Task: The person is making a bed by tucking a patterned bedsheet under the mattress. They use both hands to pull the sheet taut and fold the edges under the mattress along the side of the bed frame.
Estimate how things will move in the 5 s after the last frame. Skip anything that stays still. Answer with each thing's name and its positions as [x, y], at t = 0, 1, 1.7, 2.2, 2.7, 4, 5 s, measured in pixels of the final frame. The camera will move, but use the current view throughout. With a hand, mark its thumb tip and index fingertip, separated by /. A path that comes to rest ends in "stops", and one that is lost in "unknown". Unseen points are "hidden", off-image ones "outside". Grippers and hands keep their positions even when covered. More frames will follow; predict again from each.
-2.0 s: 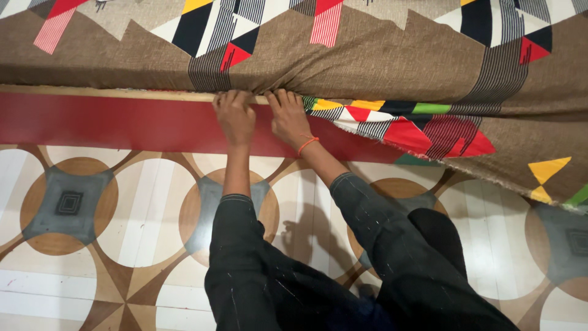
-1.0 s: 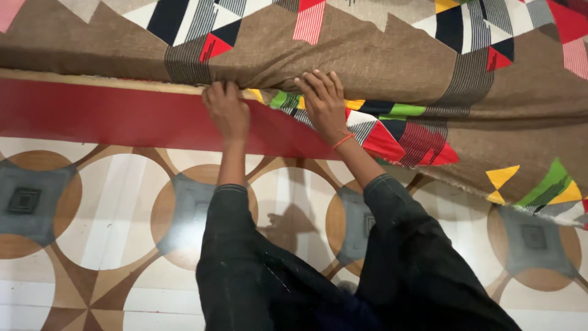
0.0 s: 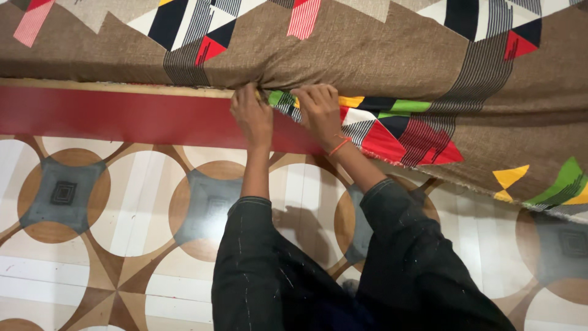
left hand: [262, 99]/[255, 84] [262, 107]/[262, 91] [244, 100]/[246, 84] [252, 99]/[246, 88] [215, 99]/[216, 88] [198, 105]/[196, 89] [212, 100]/[215, 90]
right hand: [302, 101]/[295, 92] [284, 104]/[280, 95] [273, 111]/[268, 93] [269, 112]/[265, 94] [267, 118]/[256, 97] [264, 124]/[255, 95] [265, 128]/[253, 96]

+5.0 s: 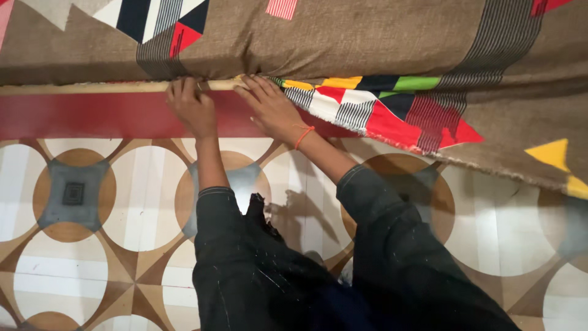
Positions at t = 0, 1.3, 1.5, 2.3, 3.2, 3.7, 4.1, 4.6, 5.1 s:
left hand: [195, 93]/[196, 81] [201, 83]/[198, 80] [213, 87]/[198, 76] [242, 87]/[242, 77] [238, 81]/[240, 76] [257, 87]/[259, 77] [261, 78]/[258, 74] [253, 83]/[262, 79] [267, 87]/[270, 78]
right hand: [254, 120]/[237, 86] [253, 119]/[239, 87] [252, 115]/[240, 87] [267, 114]/[253, 87] [279, 105]/[278, 83] [281, 106]/[279, 82] [282, 109]/[281, 86] [281, 111]/[281, 86] [307, 89]/[316, 86]

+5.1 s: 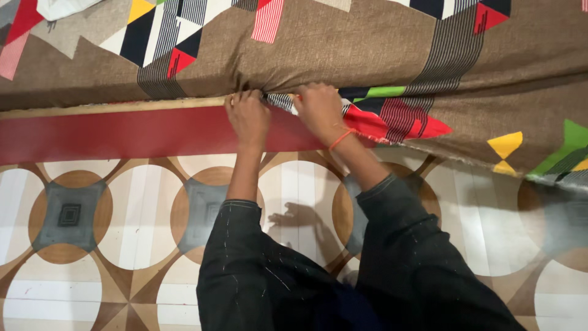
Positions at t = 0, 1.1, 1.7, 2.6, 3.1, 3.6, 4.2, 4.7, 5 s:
left hand: [256, 101]/[258, 93] [266, 112]/[270, 98] [284, 118]/[272, 89] [261, 106]/[266, 105] [262, 107]/[269, 99] [270, 104]/[269, 93] [248, 101]/[255, 92] [263, 102]/[268, 98] [278, 108]/[269, 88]
right hand: [291, 100]/[300, 97] [308, 111]/[303, 95] [297, 116]/[292, 101] [291, 111]/[293, 104] [290, 116]/[291, 93] [290, 113]/[289, 94] [289, 114]/[286, 94] stops

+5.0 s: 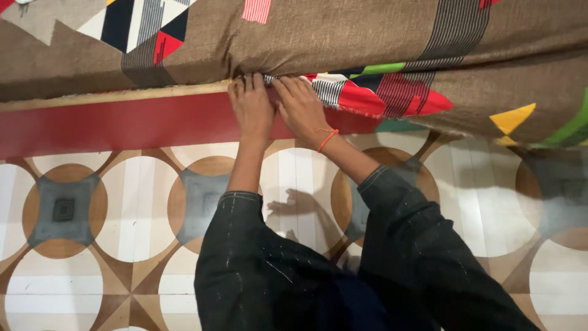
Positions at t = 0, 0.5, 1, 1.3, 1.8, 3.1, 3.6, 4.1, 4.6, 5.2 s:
left hand: [269, 99]/[258, 78] [240, 88]/[249, 81] [258, 97]/[259, 86] [260, 98]/[258, 82] [265, 98]/[264, 83] [253, 103]/[257, 86] [245, 101]/[240, 84] [247, 89]/[243, 83] [290, 90]/[298, 81] [338, 99]/[344, 85]
right hand: [279, 104]/[275, 81] [280, 108]/[274, 82] [282, 102]/[274, 78] [286, 98]/[274, 80] [288, 101]/[275, 82] [283, 100]/[270, 81] [279, 105]/[271, 81] [283, 113]/[272, 85] [328, 91]/[332, 81] [346, 113]/[348, 110]

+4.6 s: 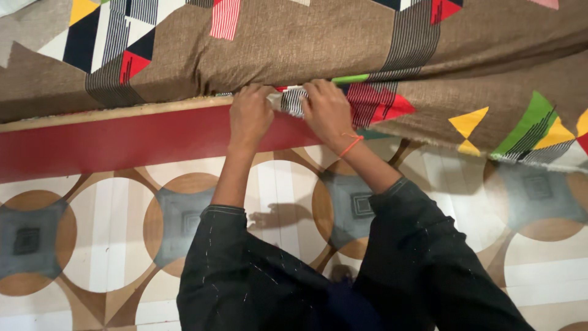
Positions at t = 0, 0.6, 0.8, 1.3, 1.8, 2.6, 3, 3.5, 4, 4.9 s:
brown geometric-patterned bedsheet: [268, 61] [274, 63] [273, 65] [281, 65] [285, 58] [281, 62] stops
left hand: [265, 99]/[273, 90] [313, 107]/[318, 93] [318, 111]/[324, 90] [327, 108]/[331, 93] [328, 108]/[330, 88] [332, 98]/[328, 88] [326, 100]/[327, 87] [305, 108]/[307, 89] [306, 99]/[305, 88] [285, 106]/[288, 91]
right hand: [302, 99]/[306, 89] [322, 120]/[323, 116] [326, 122]/[330, 111] [354, 100]/[357, 89] [351, 98]/[356, 86] [342, 98]/[339, 88] [341, 98]/[339, 82] [338, 100]/[339, 81] [333, 99]/[331, 86] [325, 100]/[323, 85]

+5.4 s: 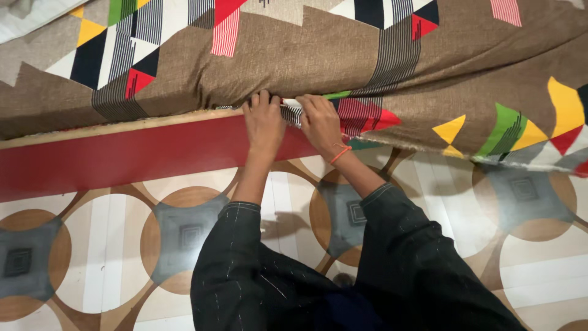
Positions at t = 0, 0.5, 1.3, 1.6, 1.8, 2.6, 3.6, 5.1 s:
left hand: [279, 111]/[278, 101] [268, 118]/[272, 102] [267, 117]/[265, 107] [270, 107]/[266, 99] [267, 118]/[264, 104] [252, 125]/[246, 105] [232, 115]/[231, 108] [265, 115]/[266, 104]
right hand: [305, 114]/[300, 99] [297, 117]/[291, 97] [290, 120]/[285, 101] [287, 122]/[281, 106] [285, 122]/[278, 103] [281, 119]/[276, 103] [266, 126]/[263, 103] [299, 120]/[293, 107]

